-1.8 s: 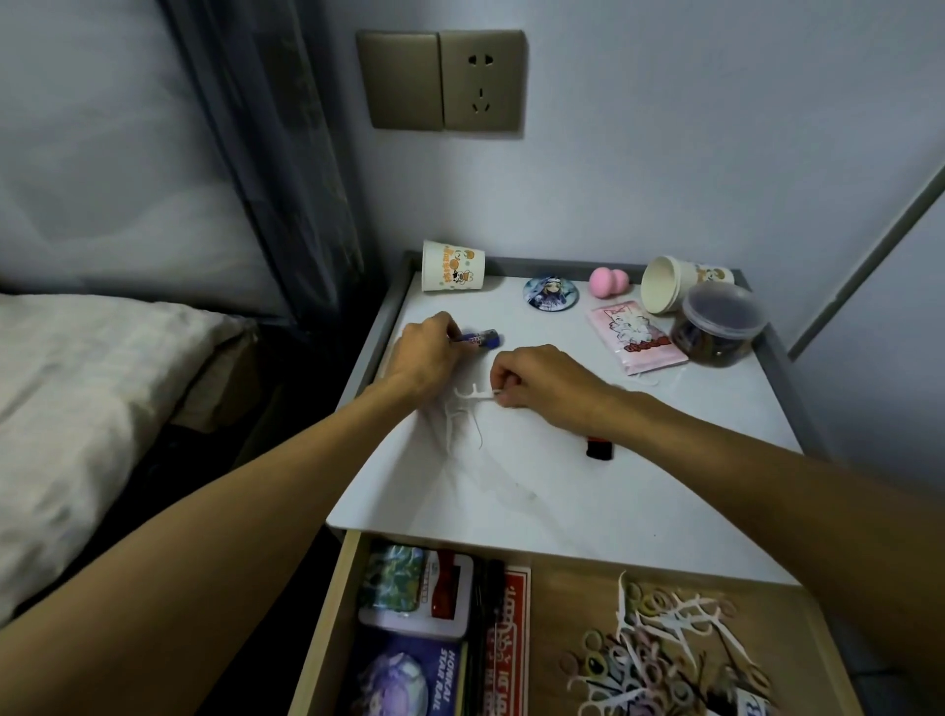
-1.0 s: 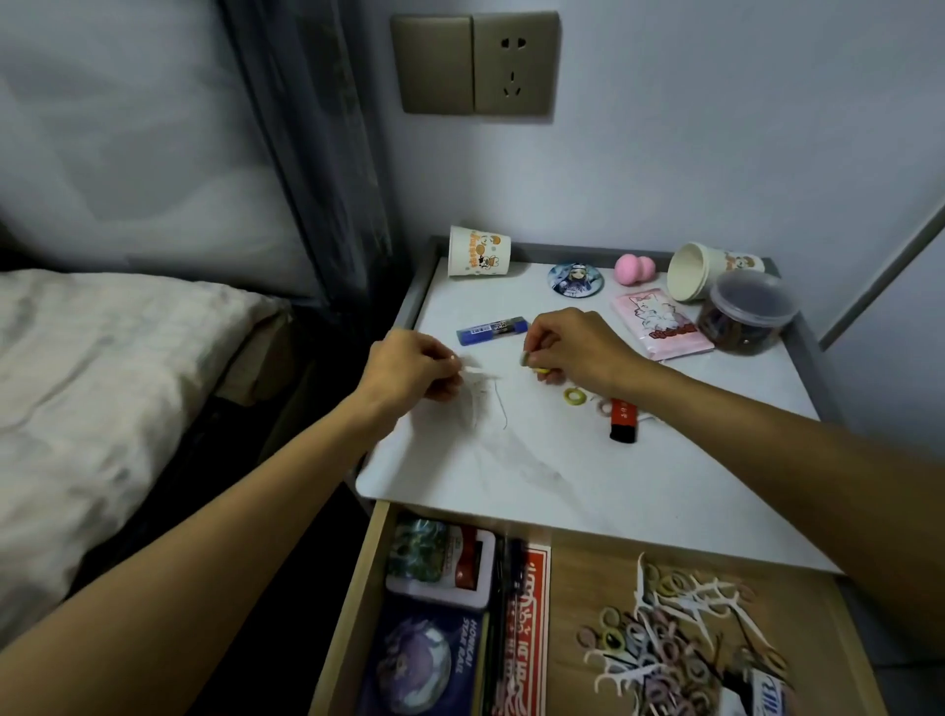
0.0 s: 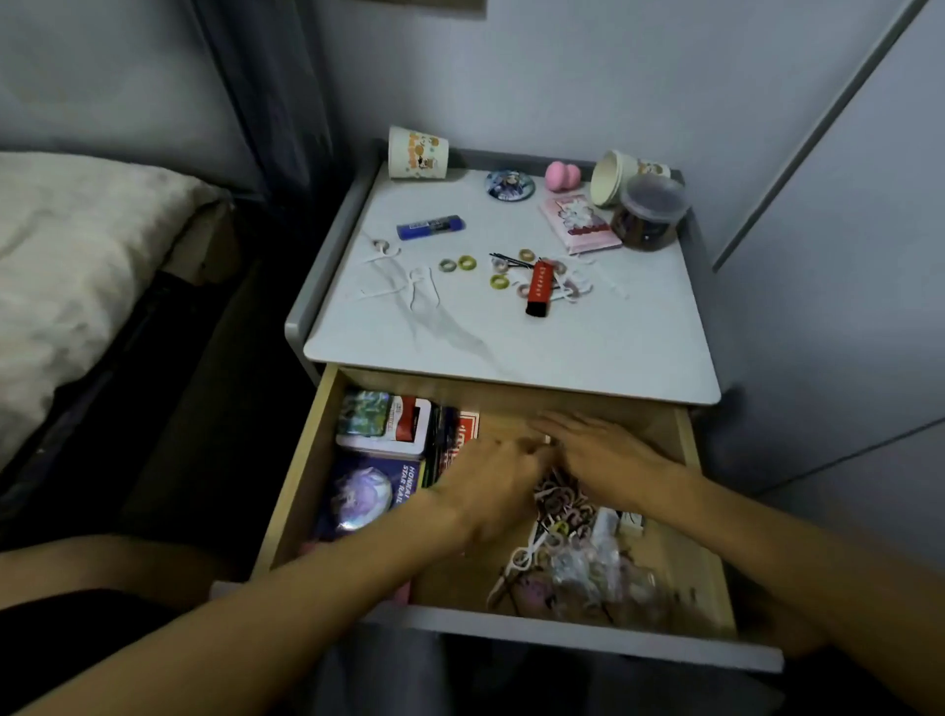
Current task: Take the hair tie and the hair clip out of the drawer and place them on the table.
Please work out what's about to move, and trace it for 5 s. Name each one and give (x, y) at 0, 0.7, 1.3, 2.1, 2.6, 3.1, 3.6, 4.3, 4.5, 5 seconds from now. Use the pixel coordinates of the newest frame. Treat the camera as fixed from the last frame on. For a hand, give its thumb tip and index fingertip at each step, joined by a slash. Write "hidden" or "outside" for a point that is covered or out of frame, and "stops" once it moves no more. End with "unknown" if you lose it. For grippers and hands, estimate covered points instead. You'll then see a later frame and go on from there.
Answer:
white tube with black cap: (604, 528) (604, 528) (604, 528) (604, 528) (604, 528) (604, 528) (592, 518) (577, 505) (576, 472) (597, 393)
bunch of pink hair clips: hidden hidden hidden hidden hidden hidden hidden hidden (538, 515) (534, 468)
bunch of floss picks and hair ties: (552, 487) (560, 486) (555, 490) (452, 309) (473, 288) (459, 303) stops
bunch of hair ties and floss picks: (588, 451) (584, 469) (571, 450) (593, 268) (584, 289) (609, 293) stops
left hand: (532, 483)/(552, 445) (538, 533)/(556, 484) (540, 510)/(544, 505) (467, 285)/(461, 303) (469, 279)/(455, 250) (550, 487)/(565, 418) (538, 572)/(576, 472) (545, 532)/(550, 499) (535, 519)/(550, 509) (523, 479)/(521, 475)
right hand: (576, 468)/(528, 433) (587, 486)/(574, 445) (598, 452)/(580, 444) (590, 271)/(589, 282) (591, 286)/(601, 245) (621, 546)/(574, 484) (607, 504)/(578, 485) (600, 481)/(578, 473) (599, 463)/(574, 451) (591, 408)/(593, 408)

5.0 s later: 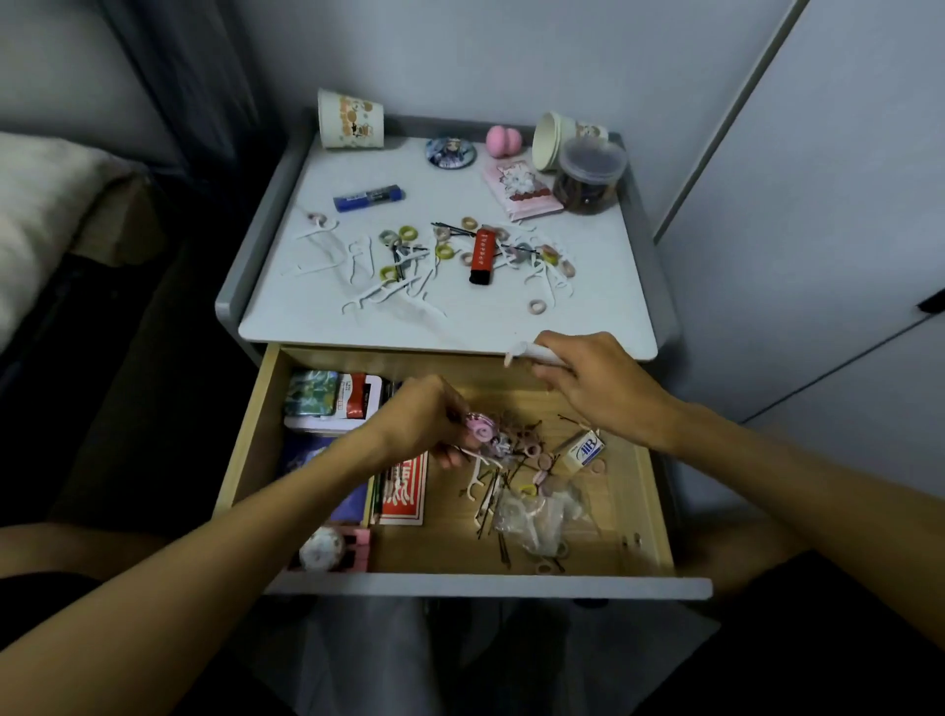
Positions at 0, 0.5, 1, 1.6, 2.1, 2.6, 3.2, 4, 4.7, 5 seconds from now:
white tube with black cap: (540, 354) (547, 238) (520, 246) (574, 234) (595, 252) (590, 242) (604, 252) stops
eraser in blue and white sleeve: (585, 449) (585, 449) (585, 449) (585, 449) (585, 449) (585, 449) hidden hidden hidden (531, 440)
clear plastic bag: (534, 518) (534, 518) (534, 518) (534, 518) (534, 518) (534, 518) (534, 518) (527, 517) (526, 482) (518, 473)
bunch of pink hair clips: (483, 431) (407, 215) (364, 239) (345, 226) (336, 224) stops
pink hair tie: hidden (483, 342) (483, 342) (483, 342) (489, 339) (458, 292) (452, 296) stops
left hand: (472, 443)/(471, 440) (405, 233)/(411, 236) (361, 239)/(364, 243) (334, 244)/(320, 218) (512, 378)/(520, 331) (466, 303)/(472, 284) (463, 447)/(489, 397) (498, 530)/(519, 421) (509, 481)/(527, 445) (503, 475)/(514, 460)
right hand: (533, 368)/(535, 368) (529, 252)/(531, 262) (516, 251)/(517, 247) (586, 263)/(585, 235) (600, 267)/(615, 232) (584, 268)/(584, 247) (547, 467)/(561, 392) (535, 527)/(532, 422) (550, 481)/(520, 413) (521, 468)/(520, 413)

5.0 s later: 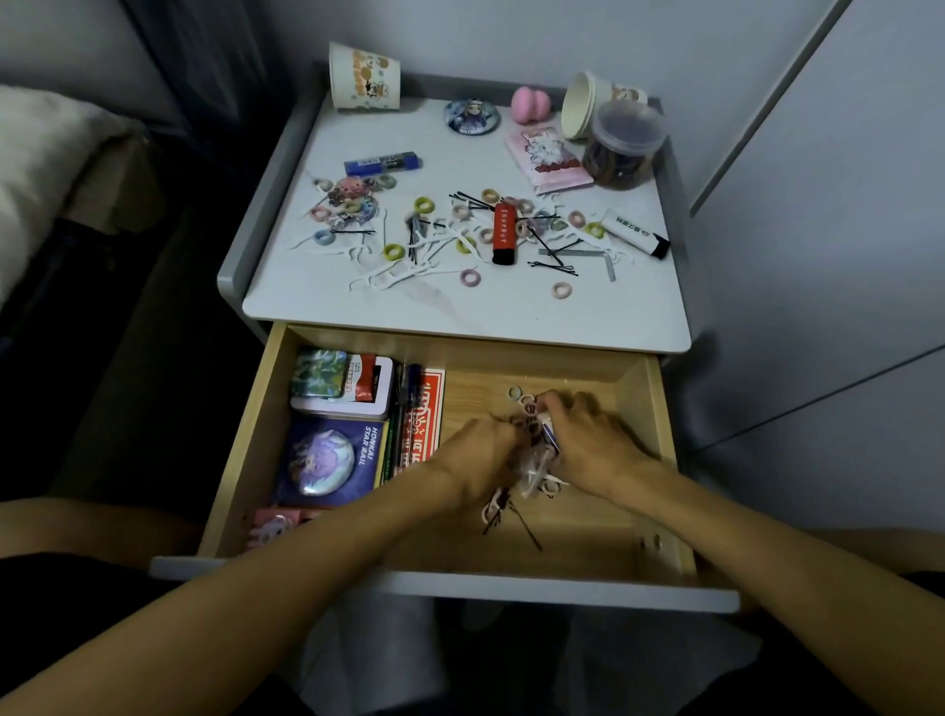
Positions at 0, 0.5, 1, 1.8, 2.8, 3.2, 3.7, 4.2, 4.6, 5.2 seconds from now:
eraser in blue and white sleeve: (548, 433) (563, 418) (553, 349) (435, 197) stops
clear plastic bag: (533, 466) (508, 447) (444, 365) (351, 178) (370, 184) stops
small clear bag of beads: hidden hidden (579, 362) hidden hidden (595, 222) (612, 242) stops
bunch of white floss picks and bobby pins: (495, 506) (495, 506) (495, 506) (495, 506) (495, 506) (495, 506) (497, 492) (508, 477) (496, 470) (476, 457)
left hand: (517, 467)/(529, 452) (490, 463)/(500, 454) (432, 400)/(446, 386) (345, 187)/(317, 187) (406, 193)/(407, 191) (446, 225)/(451, 204) (505, 508)/(495, 421) (501, 486)/(517, 422) (508, 461)/(515, 438) (486, 445)/(490, 440)
right hand: (536, 460)/(538, 402) (554, 451)/(554, 398) (535, 392)/(540, 315) (423, 228)/(430, 177) (551, 216)/(537, 204) (576, 222)/(575, 209) (530, 502)/(553, 405) (519, 484)/(504, 416) (532, 465)/(516, 419) (551, 435)/(532, 412)

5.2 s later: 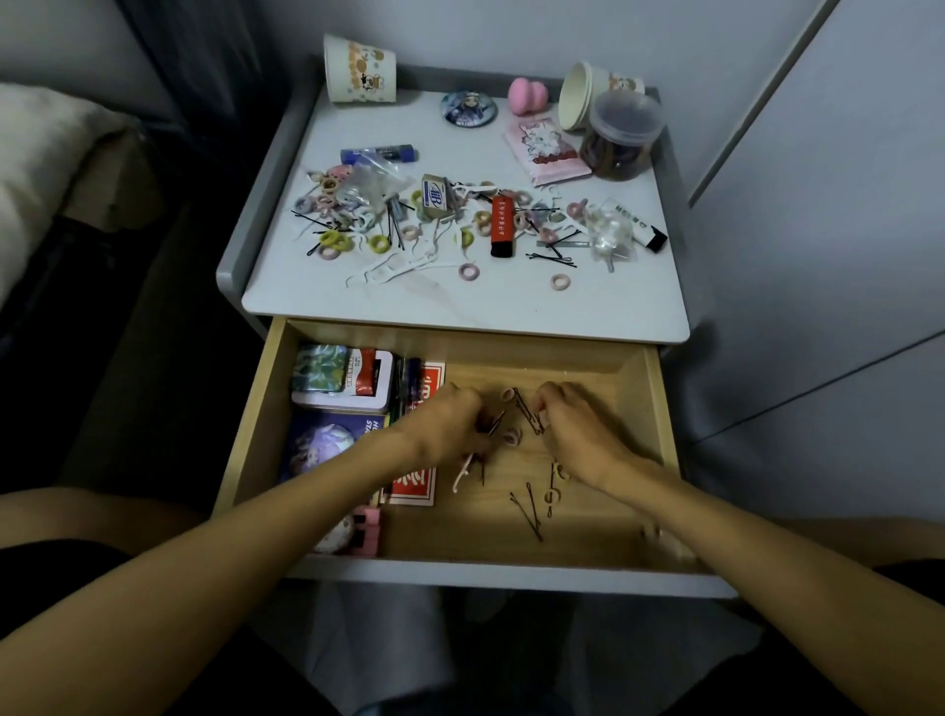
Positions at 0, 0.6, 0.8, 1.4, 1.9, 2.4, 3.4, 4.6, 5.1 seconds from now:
bunch of white floss picks and bobby pins: (477, 449) (463, 431) (454, 419) (452, 422) (436, 364) (422, 232) (405, 243) stops
bunch of pink hair ties: hidden (516, 426) (508, 427) (486, 430) (497, 442) (497, 442) (497, 442) hidden (500, 433)
bunch of black bobby pins: hidden hidden hidden hidden (544, 468) (544, 468) (544, 468) hidden (544, 413)
left hand: (486, 437)/(490, 432) (465, 424)/(464, 425) (452, 413)/(449, 415) (453, 416)/(445, 422) (436, 370)/(437, 368) (404, 229)/(406, 229) (462, 426)/(507, 379) (504, 445)/(519, 415) (496, 435)/(497, 431)
right hand: (552, 426)/(532, 404) (495, 466)/(546, 404) (498, 442)/(526, 395) (528, 440)/(511, 407) (548, 388)/(502, 351) (453, 264)/(460, 270) (538, 517)/(588, 442) (529, 440)/(530, 416) (558, 421)/(551, 416)

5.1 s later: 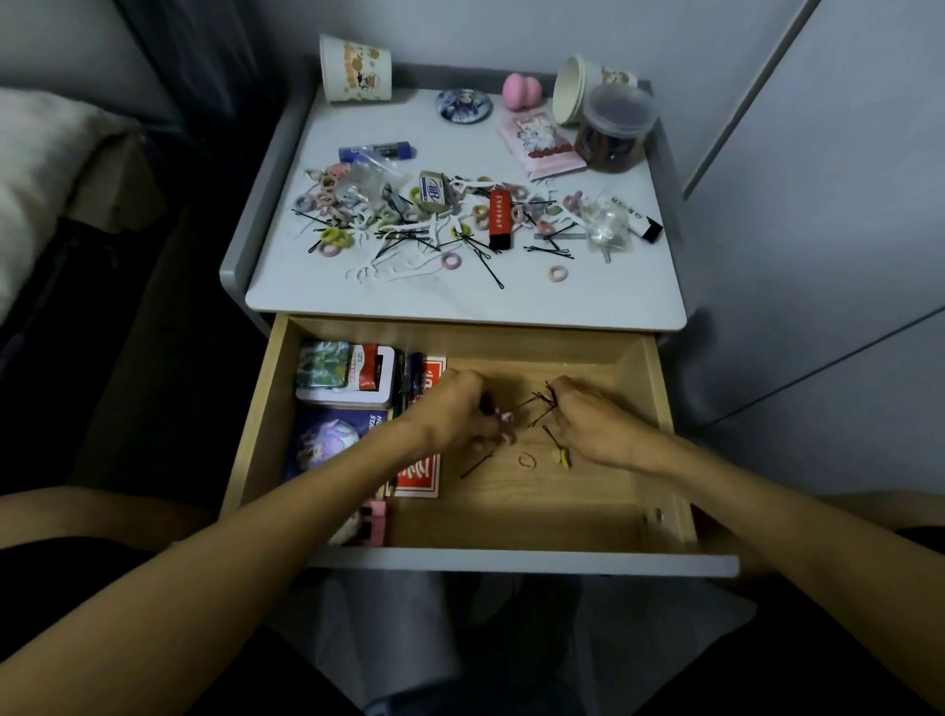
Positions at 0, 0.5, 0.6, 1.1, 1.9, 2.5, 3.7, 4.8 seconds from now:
bunch of pink hair ties: (502, 424) (445, 291) (416, 266) (407, 238) (383, 237) stops
bunch of black bobby pins: (545, 403) (551, 256) (548, 229) (541, 243) stops
yellow hair tie with bobby pin: (563, 456) (563, 456) (563, 456) (563, 456) (552, 449) hidden (578, 370) (557, 260)
left hand: (498, 426)/(500, 421) (439, 297)/(440, 295) (407, 273)/(407, 275) (391, 236)/(399, 197) (481, 437)/(482, 431) (480, 431)/(478, 430) (508, 420)/(500, 417) (418, 213)/(421, 202)
right hand: (559, 411)/(552, 407) (562, 275)/(554, 278) (562, 249)/(551, 251) (573, 238)/(545, 219) (554, 450)/(549, 450) (554, 459)/(535, 450) (555, 351)/(554, 350) (553, 241)/(542, 236)

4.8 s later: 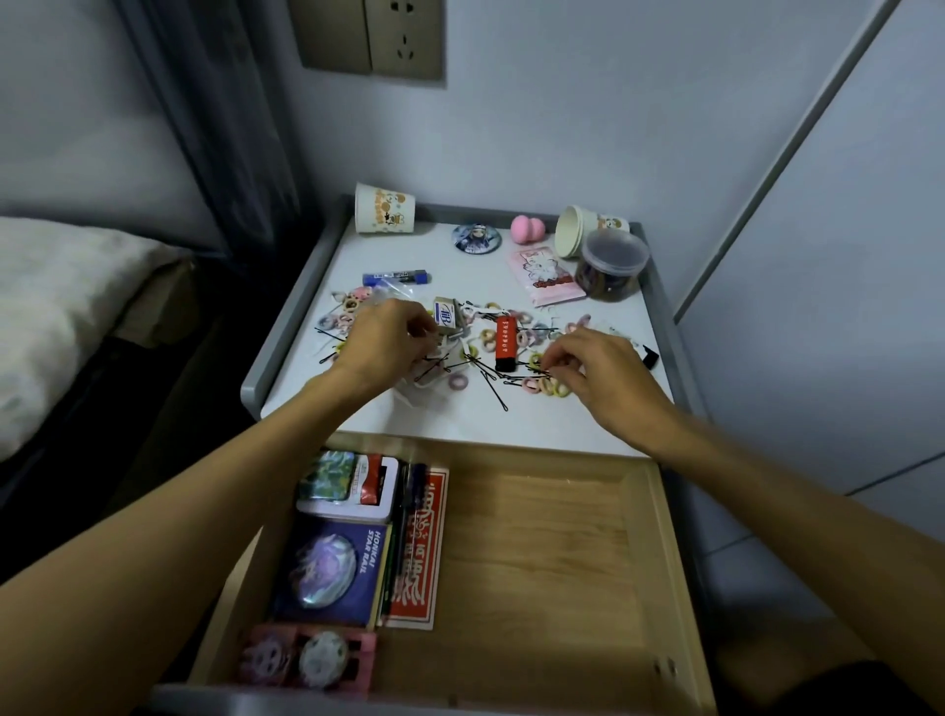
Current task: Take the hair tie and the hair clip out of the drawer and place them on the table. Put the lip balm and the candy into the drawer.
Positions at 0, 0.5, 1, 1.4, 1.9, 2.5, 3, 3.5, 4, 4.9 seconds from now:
blue candy stick: (396, 278) (396, 278) (396, 278) (396, 278) (396, 278) (396, 278) (396, 278) (388, 278) (397, 330) (429, 398)
red and black lip balm: (506, 343) (506, 343) (516, 324) (523, 309) (545, 328) (517, 306) (414, 321) (306, 317) (358, 357) (390, 393)
white tube with black cap: (639, 351) (633, 339) (627, 328) (623, 320) (600, 333) (645, 294) (521, 289) (398, 256) (440, 325) (475, 412)
small clear bag of beads: hidden (601, 344) (583, 355) (582, 362) (575, 346) (617, 331) (609, 330) (600, 329) (590, 328) (590, 328)
left hand: (430, 339)/(432, 328) (439, 357)/(442, 352) (513, 320)/(505, 309) (513, 315)/(508, 295) (549, 339)/(550, 333) (540, 315)/(541, 316) (442, 306)/(449, 311) (305, 281)/(341, 297) (381, 338)/(385, 345) (426, 396)/(444, 399)
right hand: (554, 369)/(544, 364) (610, 350)/(616, 320) (583, 339)/(584, 331) (622, 332)/(622, 321) (568, 359)/(588, 347) (615, 305)/(618, 310) (508, 306)/(503, 302) (402, 280)/(402, 268) (413, 345)/(411, 348) (476, 405)/(460, 395)

